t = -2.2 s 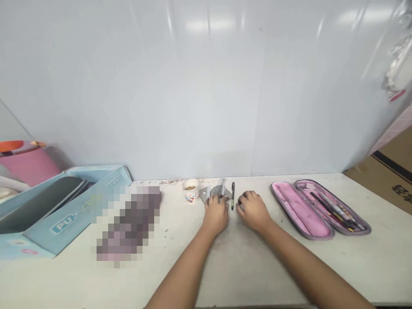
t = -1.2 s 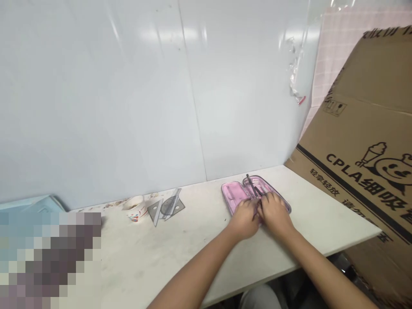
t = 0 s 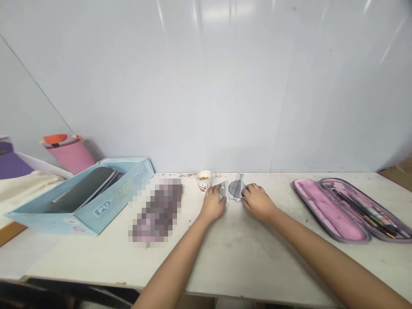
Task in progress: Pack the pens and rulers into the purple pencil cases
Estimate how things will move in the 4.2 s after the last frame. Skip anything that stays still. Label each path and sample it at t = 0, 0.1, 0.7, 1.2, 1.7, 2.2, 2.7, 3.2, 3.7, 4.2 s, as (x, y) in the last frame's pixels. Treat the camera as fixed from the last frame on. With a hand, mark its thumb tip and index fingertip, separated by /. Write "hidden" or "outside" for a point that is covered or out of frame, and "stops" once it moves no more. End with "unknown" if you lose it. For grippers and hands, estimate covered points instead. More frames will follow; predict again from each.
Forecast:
straight ruler: (240, 185) (240, 185) (240, 185) (237, 187) (243, 183) (324, 187) (327, 197) (336, 208) stops
gray triangle ruler: (221, 190) (223, 191) (225, 191) (228, 193) (234, 191) (243, 193) (243, 193) (237, 191) (233, 194) (294, 181)
gray protractor: (235, 189) (234, 189) (254, 190) (262, 188) stops
clear gray triangle ruler: (238, 196) (236, 195) (256, 189) (265, 189) stops
left hand: (225, 197)/(220, 186) (222, 198)/(218, 187) (234, 209)/(235, 200) (239, 208)/(237, 199) (250, 205)/(247, 192) (345, 216)/(332, 198) (349, 217)/(337, 210) (249, 190)/(249, 188) (233, 185)/(230, 187) (305, 193)/(294, 178)
right hand: (243, 200)/(243, 196) (237, 198)/(237, 194) (253, 200)/(255, 192) (240, 196)/(242, 191) (253, 193)/(253, 192) (340, 204)/(333, 193) (342, 212)/(336, 212) (262, 202)/(260, 201) (240, 207)/(238, 206) (304, 200)/(294, 184)

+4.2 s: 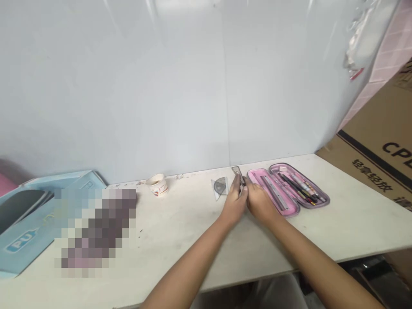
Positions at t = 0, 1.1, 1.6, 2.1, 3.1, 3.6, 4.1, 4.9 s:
purple pencil case: (288, 188) (288, 188) (288, 188) (288, 188) (288, 188) (288, 188) (288, 188) (238, 199)
gray triangle ruler: (239, 177) (270, 195) (270, 195) hidden hidden hidden hidden hidden
gray protractor: (220, 186) hidden (220, 188) (239, 174) (268, 189) (268, 189) (268, 189) hidden
clear gray triangle ruler: (219, 189) (215, 184) (220, 192) (220, 192) (224, 188) (222, 190) (268, 180) (240, 213)
left hand: (247, 187)/(241, 174) (221, 177)/(225, 178) (204, 175)/(214, 177) (240, 172)/(244, 173) (220, 178)/(225, 179) (212, 177)/(217, 180) (257, 192)/(261, 185) (235, 227)/(241, 211)
right hand: (250, 192)/(242, 180) (239, 195)/(237, 188) (223, 194)/(224, 186) (249, 184)/(245, 179) (225, 197)/(227, 189) (225, 199)/(222, 196) (275, 183)/(272, 179) (260, 176)/(258, 180)

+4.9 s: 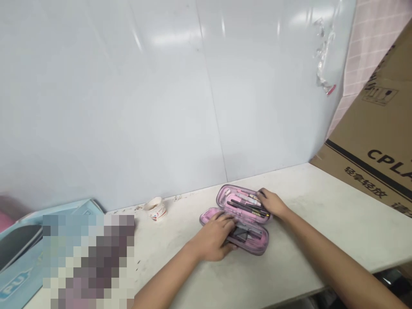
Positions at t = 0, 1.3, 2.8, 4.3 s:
purple pencil case: (238, 219) (221, 195) (235, 209) (284, 190)
left hand: (236, 251)/(241, 232) (215, 187)/(211, 191) (239, 200)/(237, 201) (278, 151)/(284, 159)
right hand: (258, 192)/(257, 196) (233, 201)/(234, 209) (240, 197)/(241, 201) (291, 176)/(291, 172)

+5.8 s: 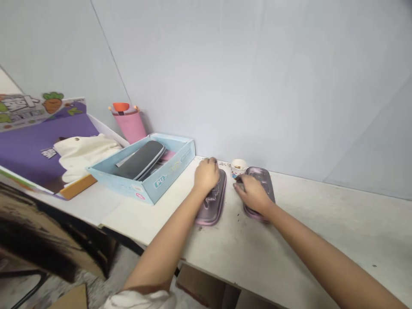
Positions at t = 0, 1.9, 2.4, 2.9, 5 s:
purple pencil case: (212, 199) outside outside outside outside
bunch of gray rulers: hidden hidden (383, 228) hidden (343, 214)
bunch of pens and pencils: hidden hidden (392, 245) outside (386, 224)
left hand: (218, 165)/(217, 163) (393, 194)/(354, 194) (373, 213)/(338, 188) outside unknown
right hand: (236, 185)/(237, 182) outside/(398, 207) outside/(411, 230) outside (403, 222)/(390, 234)

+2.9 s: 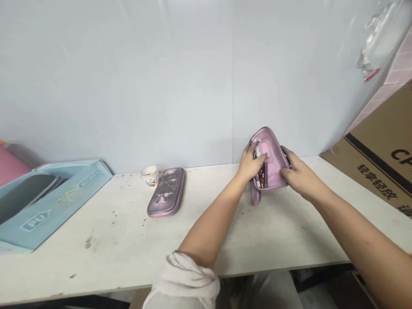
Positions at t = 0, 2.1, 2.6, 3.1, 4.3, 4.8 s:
purple pencil case: (267, 162) (234, 169) (265, 197) (282, 196) (256, 180) (256, 180)
bunch of pens and pencils: (261, 172) (237, 195) (237, 195) (237, 195) (218, 186) (221, 199)
right hand: (281, 171)/(278, 147) (243, 190)/(243, 201) (289, 161)/(299, 172) (287, 186)/(287, 180) (217, 206)/(222, 208) (231, 197)/(233, 194)

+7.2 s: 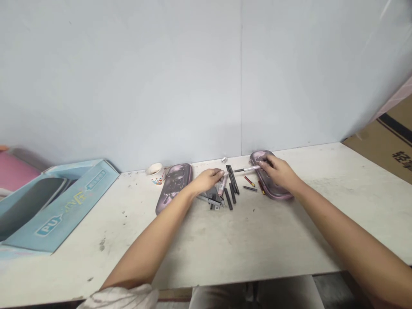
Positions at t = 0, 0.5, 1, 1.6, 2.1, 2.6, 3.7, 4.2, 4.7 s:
purple pencil case: (174, 187) (174, 187) (174, 187) (174, 187) (174, 187) (175, 190) (271, 163) (296, 146) (338, 171)
purple pencil case: (271, 175) (271, 175) (271, 175) (271, 175) (271, 175) (252, 175) stops
pale pink pen: (247, 169) (248, 171) (245, 179) (245, 183) (240, 182) hidden hidden hidden hidden
left hand: (226, 174)/(224, 184) (237, 173)/(237, 181) (240, 186)/(239, 184) (234, 185)/(235, 182) (243, 178)/(238, 173) (182, 183)/(167, 182) (276, 161)/(262, 153) (274, 141)/(291, 139) (348, 156)/(323, 160)
right hand: (258, 164)/(258, 167) (263, 169)/(259, 168) (261, 179)/(262, 180) (262, 180)/(268, 193) (242, 190)/(251, 194) (256, 183)/(256, 173) (326, 132)/(312, 139) (312, 190)/(302, 189) (358, 184)/(349, 170)

